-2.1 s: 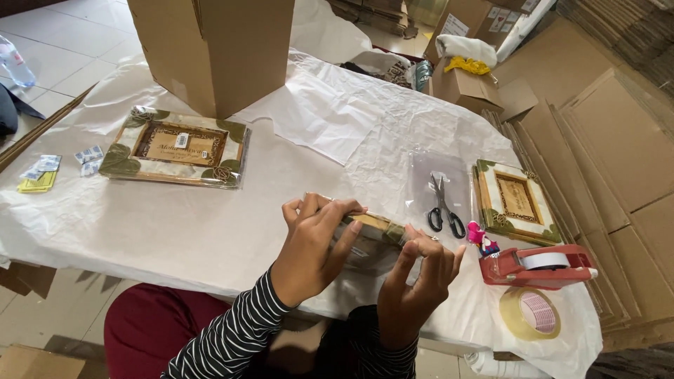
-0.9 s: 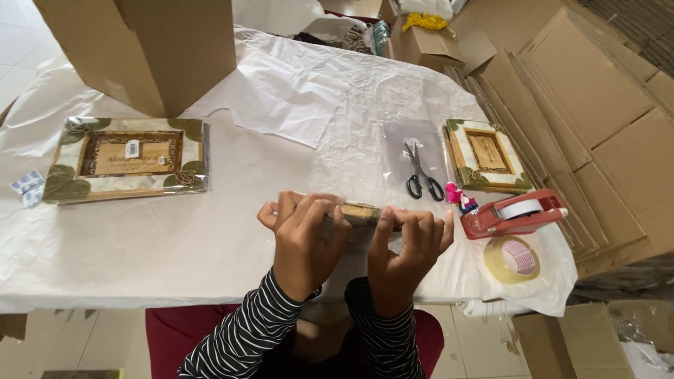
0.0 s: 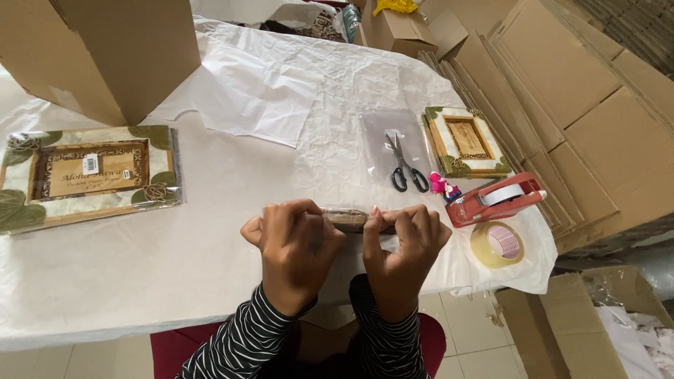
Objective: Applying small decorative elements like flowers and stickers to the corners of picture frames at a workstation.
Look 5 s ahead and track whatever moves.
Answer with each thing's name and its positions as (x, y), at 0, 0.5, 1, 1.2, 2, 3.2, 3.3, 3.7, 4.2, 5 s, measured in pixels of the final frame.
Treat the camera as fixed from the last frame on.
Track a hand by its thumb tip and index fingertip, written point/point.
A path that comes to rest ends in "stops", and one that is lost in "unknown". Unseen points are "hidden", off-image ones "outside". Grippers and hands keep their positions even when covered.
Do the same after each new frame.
left hand: (326, 219)/(323, 234) (329, 216)/(324, 230) (326, 219)/(323, 236) (326, 221)/(321, 239) (342, 220)/(351, 207) (343, 211)/(328, 194) (343, 212)/(328, 196) (340, 216)/(331, 196) (333, 214)/(348, 198) (332, 218)/(351, 206)
right hand: (376, 212)/(381, 228) (374, 213)/(378, 228) (371, 213)/(379, 223) (374, 212)/(405, 204) (359, 215)/(358, 204) (372, 211)/(370, 201) (375, 213)/(372, 202) (399, 218)/(402, 213) (351, 219)/(352, 191) (353, 218)/(353, 198)

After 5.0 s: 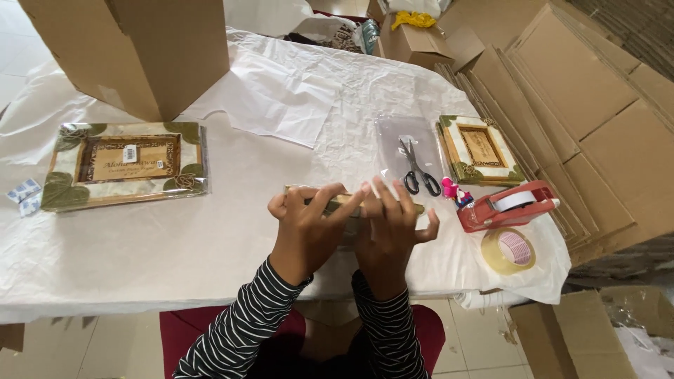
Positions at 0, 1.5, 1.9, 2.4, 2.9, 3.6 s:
plastic-wrapped leaf picture frame: (353, 213) (349, 218) (350, 216) (338, 194) (294, 185) (117, 173)
left hand: (346, 207)/(365, 195) (350, 216)/(347, 206) (340, 208)/(332, 191) (307, 205)/(303, 181) (269, 193)/(267, 183) (97, 189)/(87, 191)
right hand: (366, 205)/(366, 188) (363, 215)/(372, 202) (355, 224)/(403, 211) (352, 226)/(367, 212) (343, 232)/(361, 211) (333, 237)/(351, 212)

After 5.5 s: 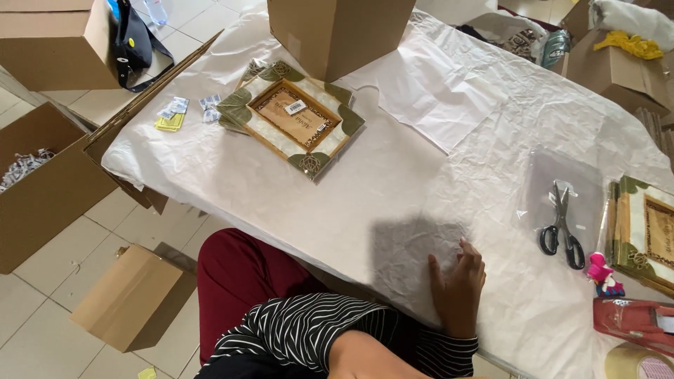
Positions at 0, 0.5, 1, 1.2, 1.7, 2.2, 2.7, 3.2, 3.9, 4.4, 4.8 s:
leaf-cornered picture frame: (655, 234) (655, 234) (655, 234) (655, 234) (655, 234) (655, 234) (655, 234) (655, 234) (660, 239) (583, 155) (442, 176)
right hand: (431, 259)/(460, 241) (431, 259)/(460, 242) (432, 261)/(461, 244) (438, 261)/(461, 248) (295, 327)/(311, 299) (295, 319)/(310, 318) (362, 338)/(383, 355) (608, 232)/(650, 228) (622, 248)/(647, 245) (571, 210)/(600, 194) (478, 205)/(477, 198)

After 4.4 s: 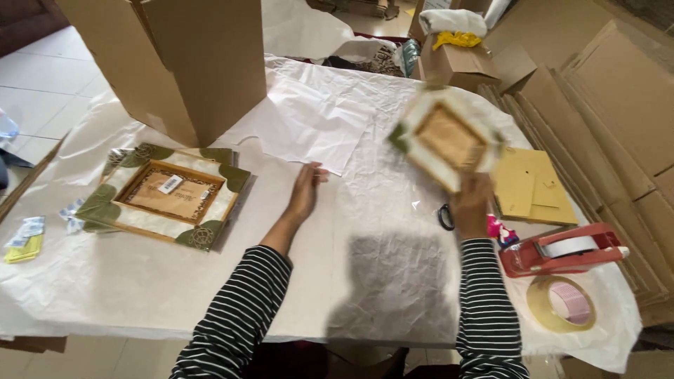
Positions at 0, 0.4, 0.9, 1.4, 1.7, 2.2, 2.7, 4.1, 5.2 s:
leaf-cornered picture frame: (448, 139) (347, 196) (346, 201) (348, 198) (351, 204) (353, 204) (351, 203) (344, 206) (352, 206)
small pink patterned cloth: (498, 230) (498, 230) (498, 230) (518, 191) (427, 182) (316, 205) (327, 209) (363, 196) (352, 200)
left hand: (310, 165)/(323, 164) (309, 162)/(307, 160) (315, 166)/(308, 161) (322, 164)/(315, 160) (309, 161)/(309, 169) stops
right hand: (454, 188)/(466, 168) (380, 213)/(378, 206) (475, 207)/(492, 198) (518, 195)/(530, 185) (453, 181)/(445, 182) (320, 225)/(315, 208) (327, 214)/(329, 207) (361, 201)/(366, 195) (349, 214)/(349, 203)

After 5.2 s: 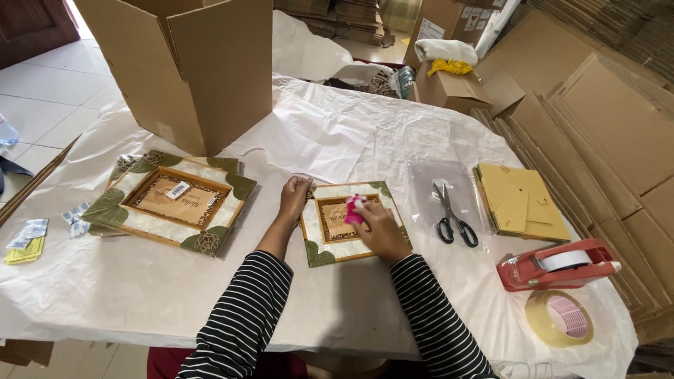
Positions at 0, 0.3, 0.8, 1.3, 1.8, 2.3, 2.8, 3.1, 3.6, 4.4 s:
small pink patterned cloth: (355, 211) (327, 225) (359, 219) (341, 210) (329, 219) (369, 200) (357, 202) (332, 222) (358, 225) (336, 226)
right hand: (351, 225)/(351, 214) (328, 248)/(325, 231) (353, 225)/(365, 229) (338, 234)/(342, 214) (332, 242)/(330, 222) (368, 216)/(372, 205) (355, 224)/(357, 209) (334, 241)/(333, 226) (359, 229)/(363, 230) (339, 238)/(339, 227)

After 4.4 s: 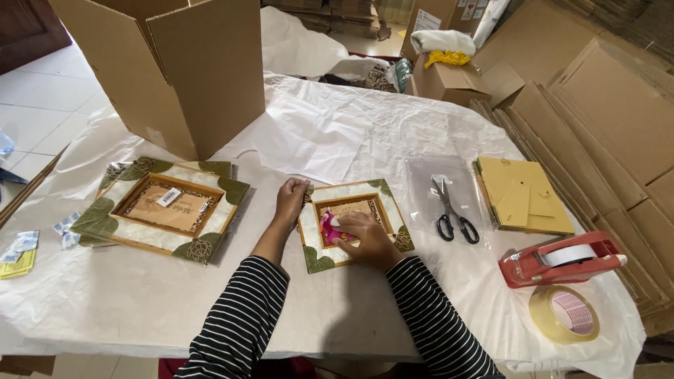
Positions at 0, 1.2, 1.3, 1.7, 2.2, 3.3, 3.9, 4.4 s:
small pink patterned cloth: (332, 228) (339, 229) (349, 220) (361, 209) (327, 229) (354, 214) (341, 217) (329, 228)
right hand: (335, 241)/(335, 230) (339, 232)/(342, 231) (352, 225)/(354, 224) (358, 214)/(361, 206) (324, 240)/(325, 229) (348, 223)/(349, 214) (342, 226)/(338, 217) (327, 245)/(325, 238)

